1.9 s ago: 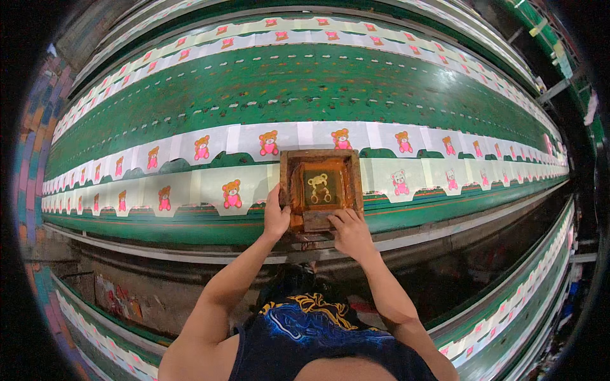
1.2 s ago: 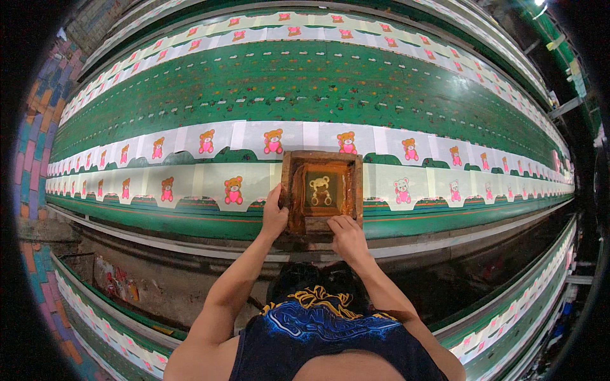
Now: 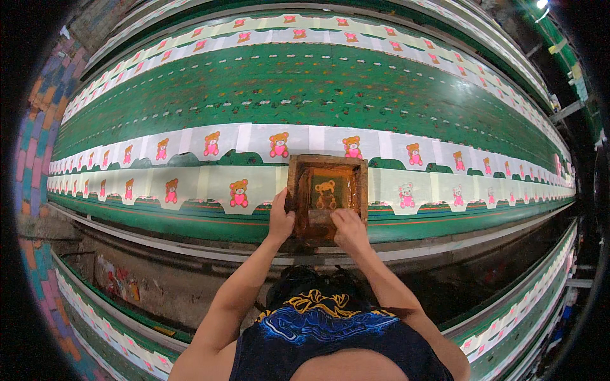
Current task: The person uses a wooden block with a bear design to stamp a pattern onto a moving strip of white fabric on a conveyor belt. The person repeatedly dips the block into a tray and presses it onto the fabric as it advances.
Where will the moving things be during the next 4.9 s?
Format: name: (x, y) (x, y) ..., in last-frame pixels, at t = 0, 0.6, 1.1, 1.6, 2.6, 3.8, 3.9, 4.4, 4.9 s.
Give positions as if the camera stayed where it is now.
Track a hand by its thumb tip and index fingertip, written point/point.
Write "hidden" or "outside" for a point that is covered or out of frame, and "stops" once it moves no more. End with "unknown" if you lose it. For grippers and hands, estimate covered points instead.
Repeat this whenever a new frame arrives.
wooden screen-printing frame with bear stencil: (327, 195) (327, 196) (378, 194) (401, 198) (399, 198) (454, 199) (454, 199) (453, 197) (446, 197)
small wooden squeegee: (324, 216) (327, 228) (379, 226) (401, 226) (405, 188) (457, 218) (457, 218) (456, 217) (457, 190)
left hand: (290, 211)/(286, 188) (290, 207)/(284, 185) (342, 205)/(337, 184) (367, 209)/(363, 188) (366, 209)/(364, 187) (427, 208)/(418, 187) stops
right hand: (339, 229)/(335, 216) (357, 220)/(368, 215) (405, 217)/(411, 211) (426, 217)/(428, 212) (418, 193)/(413, 186) (463, 225)/(461, 216) (463, 224)/(462, 217) (462, 223)/(461, 215) (464, 195)/(462, 189)

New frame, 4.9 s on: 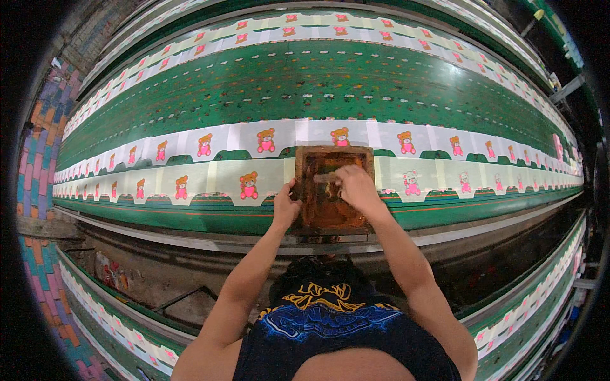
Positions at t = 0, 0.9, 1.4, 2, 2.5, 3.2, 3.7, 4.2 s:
wooden screen-printing frame with bear stencil: (334, 188) (342, 185) (410, 183) (408, 185) (405, 186) (430, 182) (460, 184) (455, 185)
small wooden squeegee: (331, 177) (341, 210) (409, 206) (410, 207) (408, 164) (432, 204) (463, 203) (464, 186)
left hand: (299, 201)/(293, 179) (305, 200)/(288, 176) (375, 197)/(362, 175) (371, 200)/(358, 176) (373, 199)/(368, 180) (397, 197)/(386, 178) (434, 196)/(427, 181) (434, 197)/(431, 179)
right hand: (346, 184)/(340, 175) (355, 219)/(349, 209) (419, 215)/(416, 205) (420, 215)/(416, 207) (418, 178)/(415, 168) (441, 213)/(438, 203) (470, 210)/(468, 201) (472, 191)/(469, 183)

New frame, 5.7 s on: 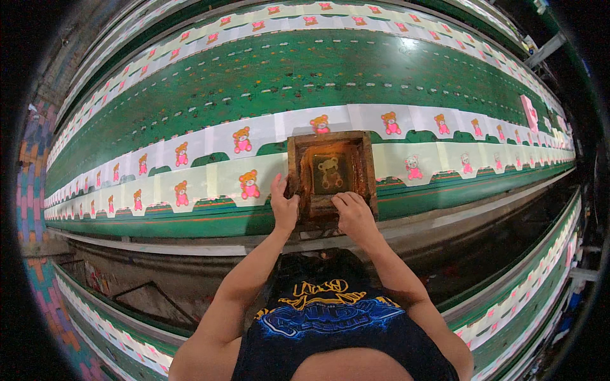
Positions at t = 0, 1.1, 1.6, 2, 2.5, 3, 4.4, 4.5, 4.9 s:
wooden screen-printing frame with bear stencil: (331, 175) (338, 180) (338, 180) (352, 175) (411, 170) (411, 171) (462, 166) stops
small wooden squeegee: (330, 201) (337, 183) (340, 204) (355, 199) (415, 191) (416, 195) (466, 184) stops
left hand: (295, 196)/(280, 174) (301, 195)/(293, 179) (302, 196)/(295, 180) (314, 195)/(302, 172) (376, 188)/(365, 166) (377, 187)/(359, 165) (437, 180)/(429, 161) stops
right hand: (343, 212)/(335, 198) (352, 189)/(347, 179) (354, 214)/(348, 202) (370, 207)/(363, 196) (427, 200)/(422, 190) (425, 205)/(422, 195) (473, 191)/(471, 181) stops

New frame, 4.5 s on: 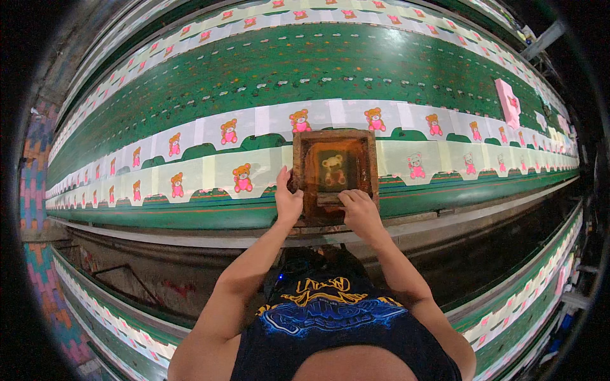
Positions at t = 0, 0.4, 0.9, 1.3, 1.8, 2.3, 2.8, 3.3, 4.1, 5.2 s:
wooden screen-printing frame with bear stencil: (335, 173) (337, 175) (336, 176) (342, 173) (411, 169) (414, 169) (408, 171) (413, 169) (465, 167) (466, 167)
small wooden squeegee: (334, 198) (336, 201) (335, 163) (343, 199) (413, 191) (417, 192) (416, 158) (417, 192) (470, 185) (470, 185)
left hand: (299, 191)/(286, 167) (299, 192)/(292, 170) (300, 193)/(293, 172) (304, 192)/(297, 169) (376, 186)/(366, 162) (381, 186)/(373, 166) (380, 186)/(373, 167) (378, 187)/(371, 167) (437, 179)/(428, 159) (440, 181)/(436, 163)
right hand: (348, 208)/(341, 196) (350, 209)/(344, 200) (350, 175)/(344, 162) (359, 207)/(352, 196) (425, 199)/(420, 189) (426, 200)/(424, 190) (425, 167)/(423, 157) (428, 201)/(425, 192) (476, 190)/(475, 182) (477, 192)/(476, 183)

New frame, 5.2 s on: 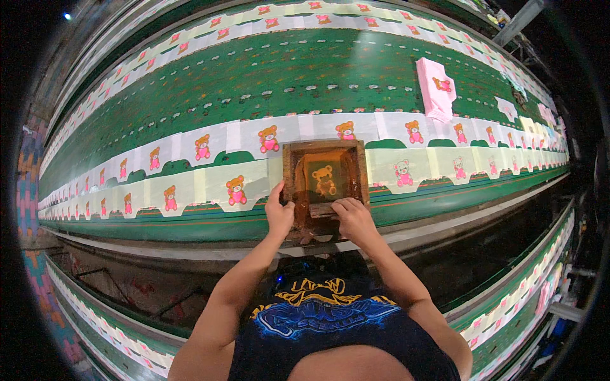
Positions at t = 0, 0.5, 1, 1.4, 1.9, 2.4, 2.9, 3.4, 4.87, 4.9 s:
wooden screen-printing frame with bear stencil: (325, 185) (386, 176) (399, 177) (393, 178) (400, 177) (449, 170) (454, 171) (447, 172) (488, 170) (488, 170)
small wooden squeegee: (326, 209) (389, 198) (403, 198) (400, 155) (405, 199) (453, 189) (460, 189) (457, 151) (496, 189) (496, 187)
left hand: (289, 203)/(281, 182) (349, 197)/(339, 176) (363, 193)/(351, 171) (362, 194)/(351, 172) (362, 195)/(352, 173) (419, 187)/(412, 164) (427, 184)/(418, 163) (426, 185)/(421, 167) (467, 182)/(464, 166) (467, 182)/(463, 167)
right hand: (341, 217)/(335, 206) (402, 206)/(398, 196) (412, 206)/(411, 197) (410, 164)/(408, 155) (417, 207)/(413, 196) (461, 196)/(459, 187) (467, 196)/(465, 188) (462, 157)/(462, 151) (500, 191)/(500, 185) (501, 191)/(500, 185)

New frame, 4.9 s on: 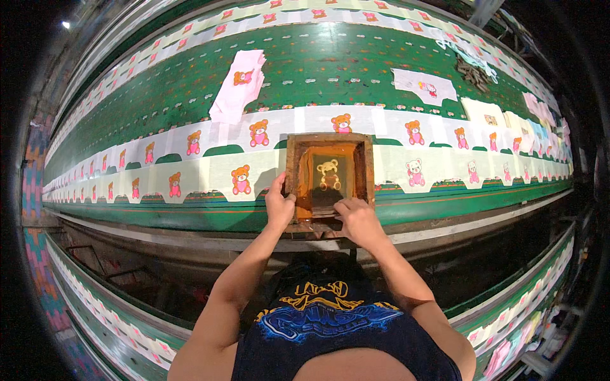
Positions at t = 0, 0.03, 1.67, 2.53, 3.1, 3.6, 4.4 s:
wooden screen-printing frame with bear stencil: (330, 179) (330, 179) (412, 172) (406, 176) (452, 170) (467, 172) (462, 172)
small wooden squeegee: (329, 211) (329, 208) (416, 195) (415, 195) (455, 189) (472, 189) (469, 159)
left hand: (292, 195)/(285, 173) (292, 195)/(285, 174) (374, 188)/(364, 165) (372, 192)/(363, 170) (418, 186)/(415, 164) (439, 182)/(437, 164) (440, 184)/(435, 165)
right hand: (344, 216)/(340, 206) (346, 216)/(341, 206) (427, 204)/(425, 194) (430, 196)/(426, 185) (464, 200)/(462, 189) (480, 199)/(478, 188) (478, 168)/(475, 160)

